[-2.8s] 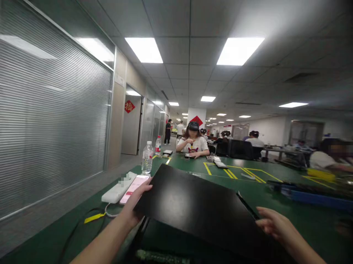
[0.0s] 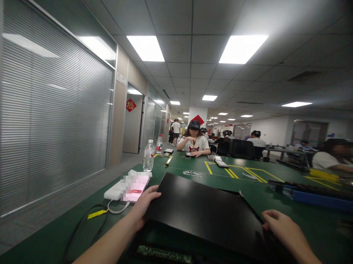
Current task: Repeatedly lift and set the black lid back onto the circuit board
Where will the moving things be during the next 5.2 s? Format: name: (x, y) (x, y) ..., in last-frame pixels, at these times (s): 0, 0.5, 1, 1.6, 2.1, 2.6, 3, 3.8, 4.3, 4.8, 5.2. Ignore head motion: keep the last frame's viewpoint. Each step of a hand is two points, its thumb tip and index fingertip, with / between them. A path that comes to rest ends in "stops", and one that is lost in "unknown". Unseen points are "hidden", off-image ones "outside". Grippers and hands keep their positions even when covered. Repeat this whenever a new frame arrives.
left hand: (163, 193)/(163, 186) (164, 194)/(164, 187) (165, 194)/(165, 186) (159, 204)/(162, 200) (155, 210)/(158, 208) (157, 208)/(159, 211) (157, 208)/(159, 211) (154, 207)/(161, 199) (151, 207)/(160, 200) stops

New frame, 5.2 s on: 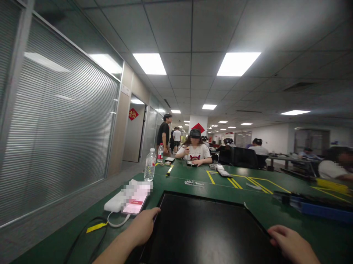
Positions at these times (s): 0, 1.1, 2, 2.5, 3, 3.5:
left hand: (151, 220)/(162, 210) (156, 212)/(157, 201) (168, 210)/(163, 200) (161, 215)/(164, 204) (168, 214)/(165, 205) (169, 213)/(165, 201)

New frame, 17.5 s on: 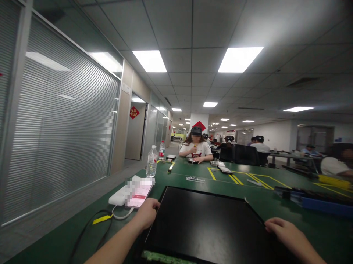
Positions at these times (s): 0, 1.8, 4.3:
left hand: (160, 214)/(165, 214) (157, 209)/(163, 203) (138, 201)/(137, 200)

